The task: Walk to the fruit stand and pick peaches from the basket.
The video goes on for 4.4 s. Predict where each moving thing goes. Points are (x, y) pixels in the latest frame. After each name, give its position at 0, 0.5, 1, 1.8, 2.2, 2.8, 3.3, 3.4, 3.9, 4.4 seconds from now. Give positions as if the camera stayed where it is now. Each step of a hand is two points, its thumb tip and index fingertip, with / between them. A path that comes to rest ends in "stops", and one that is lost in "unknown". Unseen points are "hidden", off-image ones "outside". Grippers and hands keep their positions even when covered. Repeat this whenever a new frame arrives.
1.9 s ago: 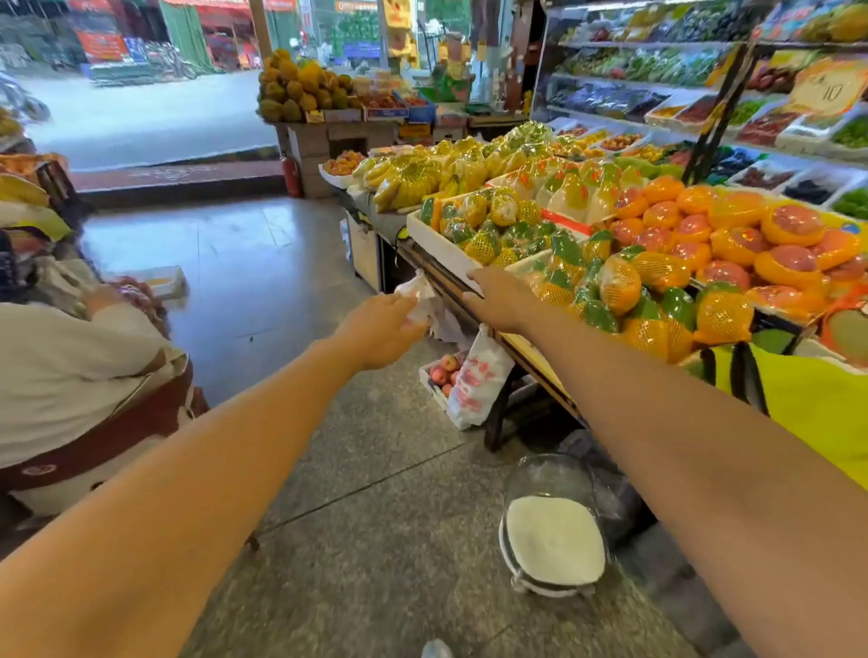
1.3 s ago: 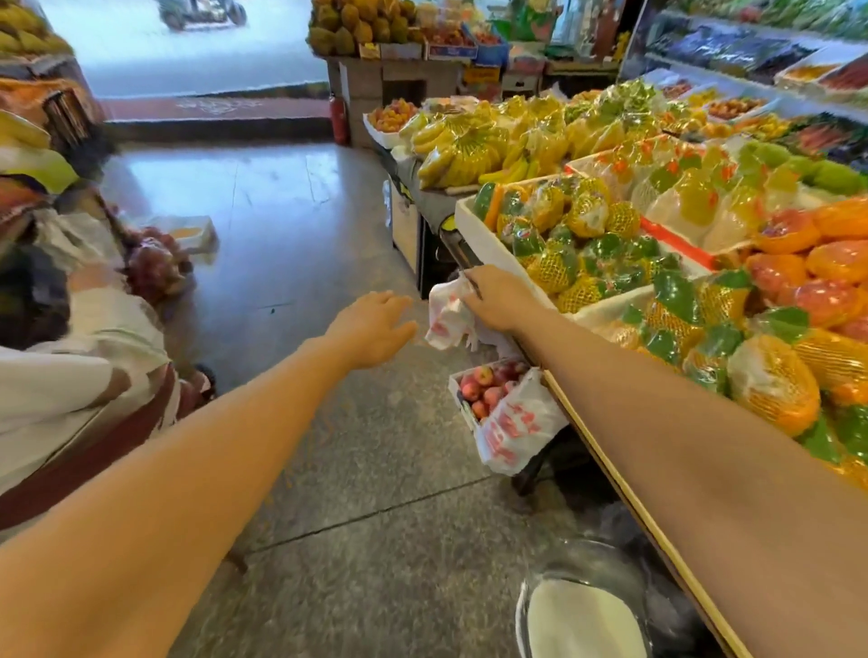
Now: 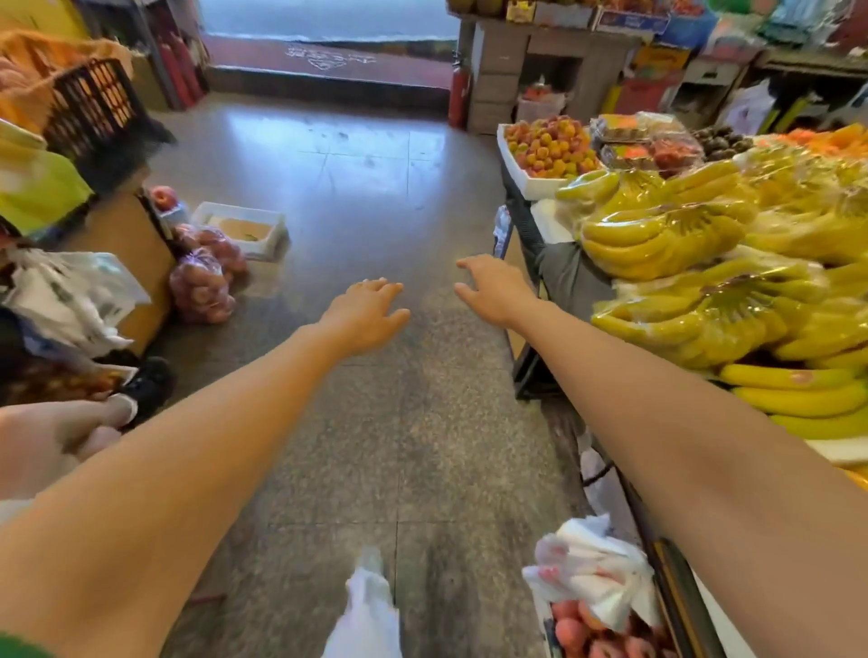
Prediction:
pink-orange peach: hidden hidden hidden outside outside outside outside outside (9, 96) outside
red and yellow peach: hidden hidden hidden hidden hidden (20, 18) (20, 18) (20, 18) (14, 35) (10, 31)
left hand: (408, 309)/(399, 279) (339, 178)/(336, 163) (291, 112)/(285, 105) (184, 44)/(180, 39) (146, 30)/(138, 23) (62, 44)/(47, 42) (22, 61)/(9, 67) (16, 60)/(1, 69) (19, 53)/outside (3, 47)/outside
right hand: (455, 283)/(460, 260) (375, 167)/(380, 158) (317, 105)/(319, 99) (204, 42)/(206, 40) (158, 32)/(155, 29) (72, 36)/(63, 34) (26, 42)/(17, 41) (20, 50)/(8, 49) (30, 73)/(11, 80) (20, 56)/(10, 60)

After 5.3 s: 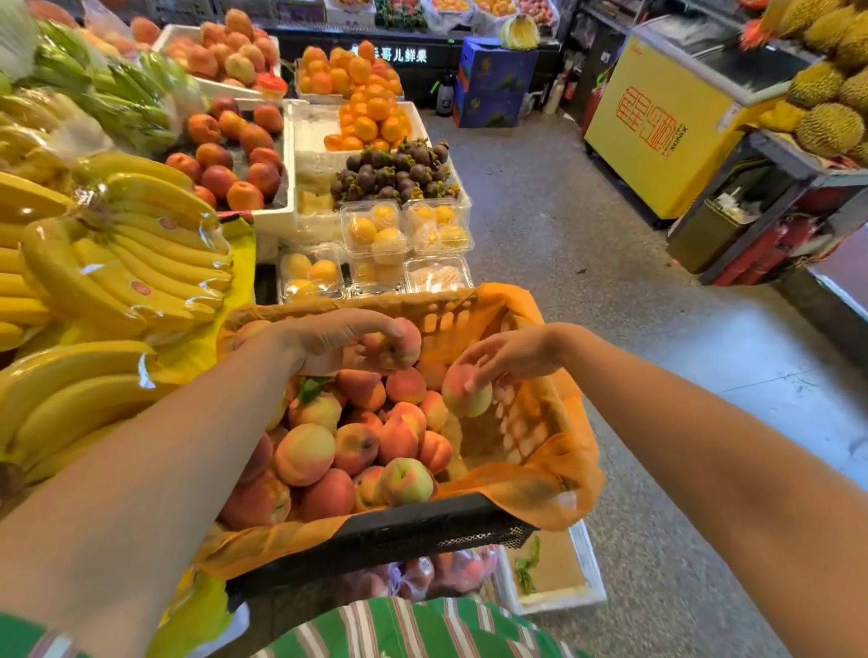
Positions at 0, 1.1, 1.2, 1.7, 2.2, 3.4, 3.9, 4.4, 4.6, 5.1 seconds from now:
pink-orange peach: (399, 343) (413, 344) (415, 343) (452, 362) (475, 396) (423, 369) (423, 369) hidden hidden hidden
red and yellow peach: (467, 391) (452, 403) stops
green peach with red blush: (406, 483) (406, 483) (406, 483) (406, 483) (406, 483) (407, 483) (482, 400) (488, 367) (475, 405) (487, 439)
pinkish red peach: (397, 440) (397, 440) (397, 440) (397, 440) (397, 440) (396, 441) (417, 423) (435, 351) (415, 340) (417, 349)
left hand: (411, 335)/(415, 346) (417, 329)/(412, 331) (414, 326)/(414, 330) (469, 349)/(475, 355) (490, 403)/(478, 390) (394, 441)/(416, 418) (413, 442)/(438, 416) (444, 343)/(461, 349) (419, 334)/(441, 333) (417, 351)/(437, 346)
right hand: (468, 388)/(450, 376) (482, 467)/(470, 450) (461, 434)/(449, 419) (466, 357)/(465, 344) (515, 362)/(531, 330) (391, 487)/(409, 455) (489, 380)/(466, 400) (486, 353)/(477, 352) (469, 405)/(469, 381) (513, 458)/(498, 448)

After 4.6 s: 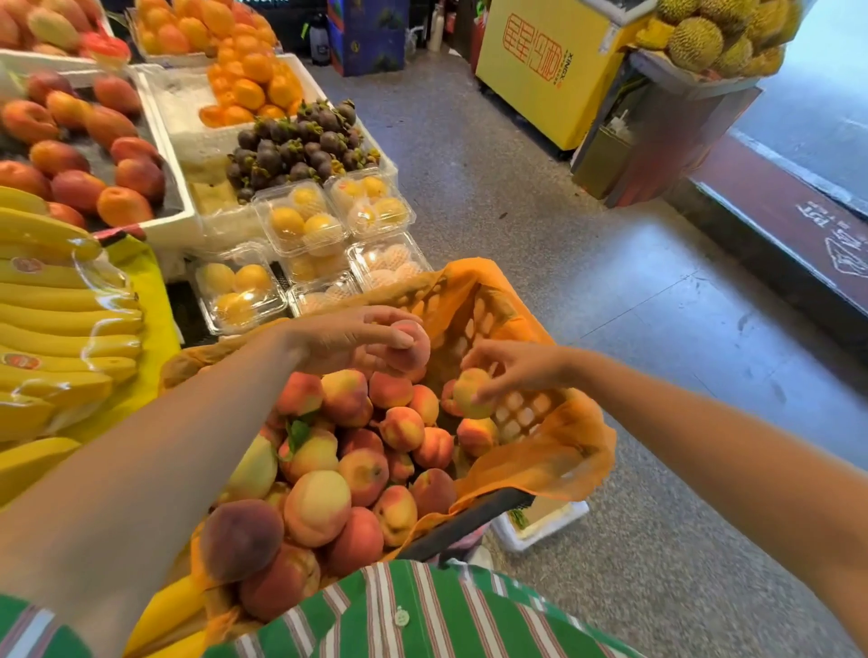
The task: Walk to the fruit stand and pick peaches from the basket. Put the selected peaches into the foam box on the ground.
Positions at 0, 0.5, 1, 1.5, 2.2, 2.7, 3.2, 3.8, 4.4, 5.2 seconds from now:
green peach with red blush: (475, 393) (491, 422) (504, 446) (504, 446) (504, 446) hidden hidden hidden hidden hidden
pinkish red peach: (407, 347) (409, 355) (435, 361) (457, 361) (454, 362) (454, 362) (454, 362) (454, 362) (454, 362) hidden
red and yellow peach: (362, 476) (362, 476) (362, 476) (362, 476) (362, 476) (365, 474) (382, 443) (428, 392) (701, 423) (684, 508)
left hand: (417, 345)/(428, 331) (411, 359)/(428, 346) (442, 359)/(450, 349) (472, 353)/(452, 352) (451, 368)/(450, 369) (335, 410)/(332, 384) (325, 410)/(334, 366) (400, 412)/(408, 355) (725, 469)/(683, 397) (616, 514)/(612, 505)
right hand: (472, 397)/(461, 370) (518, 432)/(498, 424) (488, 341)/(483, 320) (496, 356)/(497, 317) (496, 355)/(491, 323) (380, 474)/(368, 439) (382, 461)/(372, 424) (421, 383)/(405, 380) (739, 446)/(683, 410) (674, 514)/(677, 504)

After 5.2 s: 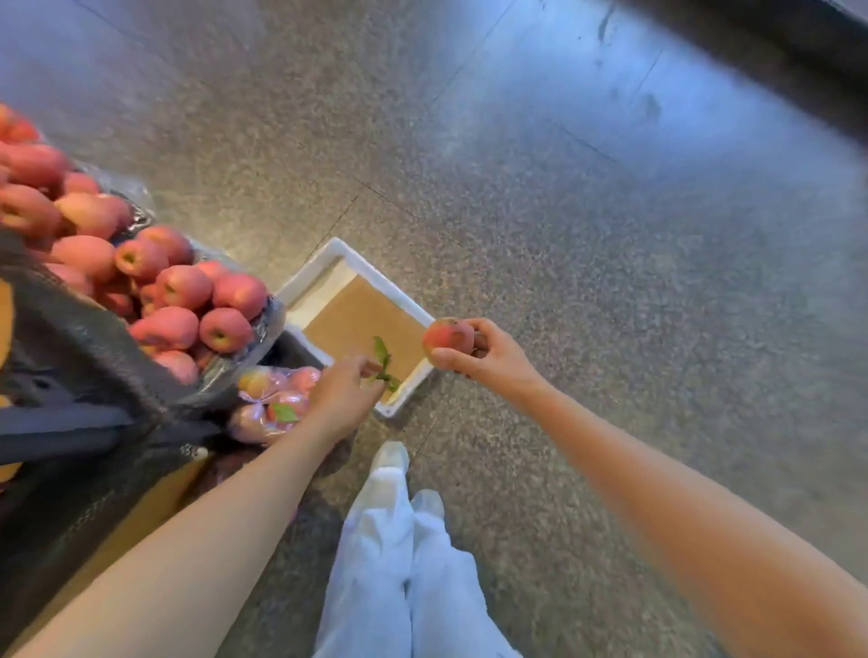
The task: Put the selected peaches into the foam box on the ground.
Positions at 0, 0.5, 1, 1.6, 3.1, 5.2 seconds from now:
red and yellow peach: (449, 339) (406, 367) (398, 371) (387, 367) stops
left hand: (382, 382)/(383, 368) (379, 398)/(366, 380) (376, 394)/(358, 372) (384, 375)/(391, 372) unknown
right hand: (431, 358)/(449, 334) (395, 376)/(406, 363) (392, 382)/(401, 366) (402, 355)/(400, 354) unknown

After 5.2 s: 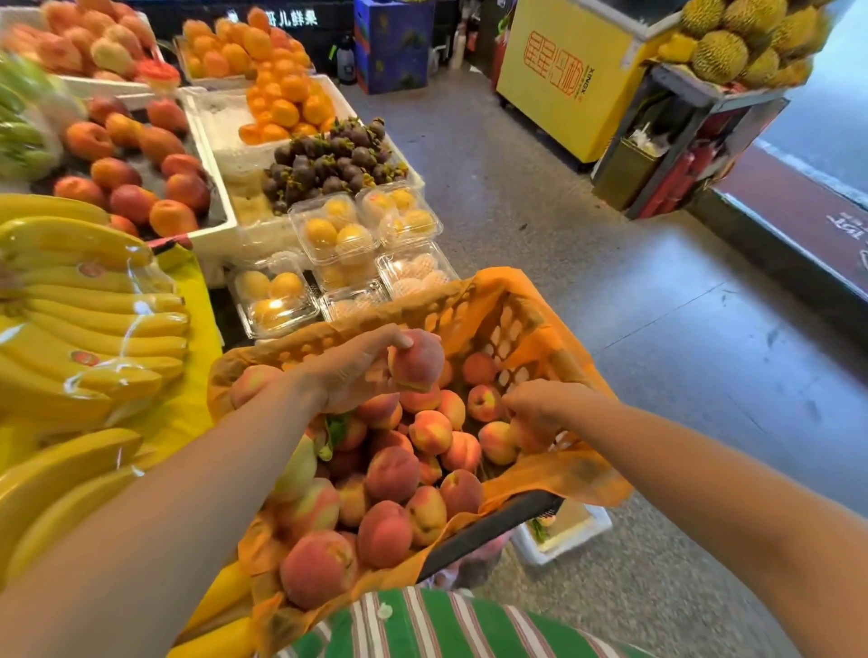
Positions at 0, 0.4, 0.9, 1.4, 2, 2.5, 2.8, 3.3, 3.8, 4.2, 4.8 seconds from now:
dark purplish peach: (416, 360) (430, 362) (463, 383) (461, 377) hidden hidden hidden hidden (462, 380) stops
yellow-green peach: (294, 468) (294, 468) (294, 468) (294, 468) (294, 468) (290, 455) (286, 412) (369, 382) (385, 375) (395, 374) (468, 373)
red peach with leaf: (329, 394) (329, 394) (329, 394) (329, 394) (329, 394) (330, 395) (363, 372) (447, 370) (492, 417) (485, 426) (476, 417)
left hand: (417, 346)/(429, 349) (427, 344)/(442, 348) (409, 323)/(410, 326) (360, 336)/(358, 305) (313, 347)/(306, 352) (304, 498)/(278, 426) (308, 438)/(282, 385) (384, 373)/(387, 356) (396, 379)/(402, 355) (394, 373)/(399, 364) (460, 358)/(457, 381)
right hand: (531, 439)/(515, 416) (466, 373)/(459, 366) (459, 377)/(456, 359) (455, 376)/(461, 358) (371, 378)/(366, 355) (325, 429)/(320, 371) (365, 382)/(352, 356) (445, 385)/(419, 346) (496, 440)/(470, 394) (489, 439)/(466, 403) (472, 393)/(465, 350)

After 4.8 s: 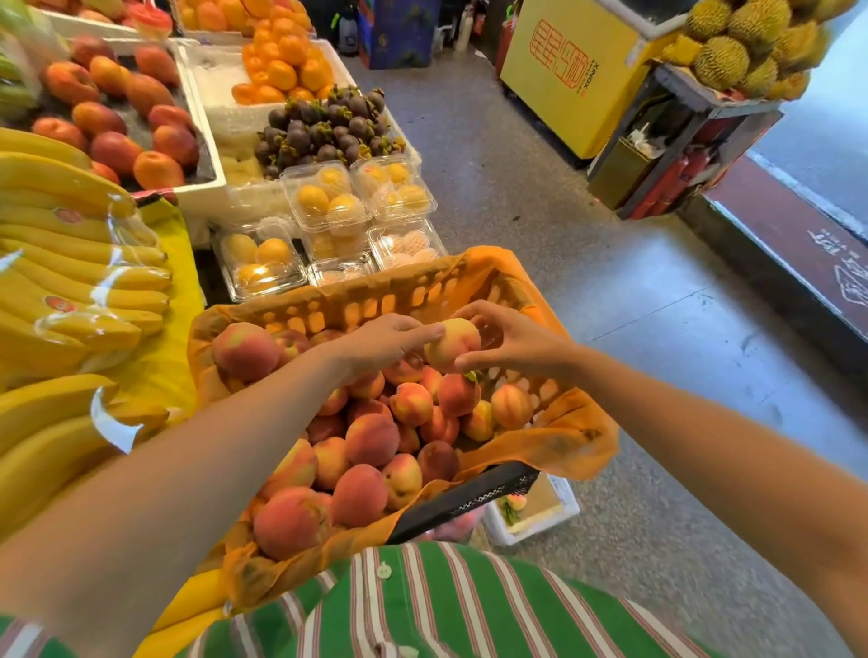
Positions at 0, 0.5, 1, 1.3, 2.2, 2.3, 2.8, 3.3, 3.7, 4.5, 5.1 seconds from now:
yellow-green peach: (453, 345) (488, 360) (492, 368) stops
pink and cream peach: (359, 364) (359, 364) (359, 364) (358, 364) (428, 346) (445, 342) (471, 327) (477, 333) (477, 333) hidden hidden
large pink peach with green patch: (245, 350) (245, 350) (245, 350) (245, 350) (245, 350) (245, 350) (245, 350) (245, 350) (257, 355) (330, 300) (404, 327)
pink and yellow-green peach: (372, 440) (372, 440) (372, 440) (372, 440) (372, 440) (372, 440) (372, 440) (372, 440) (372, 440) (429, 345) (480, 342)
left hand: (446, 328)/(442, 352) (352, 323)/(360, 326) (277, 353)/(264, 327) (269, 368)/(253, 313) (447, 364)/(427, 318) (464, 361)/(437, 315) (484, 334)/(454, 314) (455, 328)/(454, 328) (290, 379)/(262, 341) (306, 287)/(330, 293) (401, 320)/(410, 311)
right hand: (455, 363)/(451, 323) (490, 372)/(476, 332) (406, 350)/(401, 331) (358, 393)/(340, 340) (511, 293)/(509, 285) (524, 312)/(529, 295) (530, 328)/(532, 303) (509, 312)/(510, 288) (365, 432)/(357, 405) (432, 308)/(407, 338) (491, 349)/(462, 314)

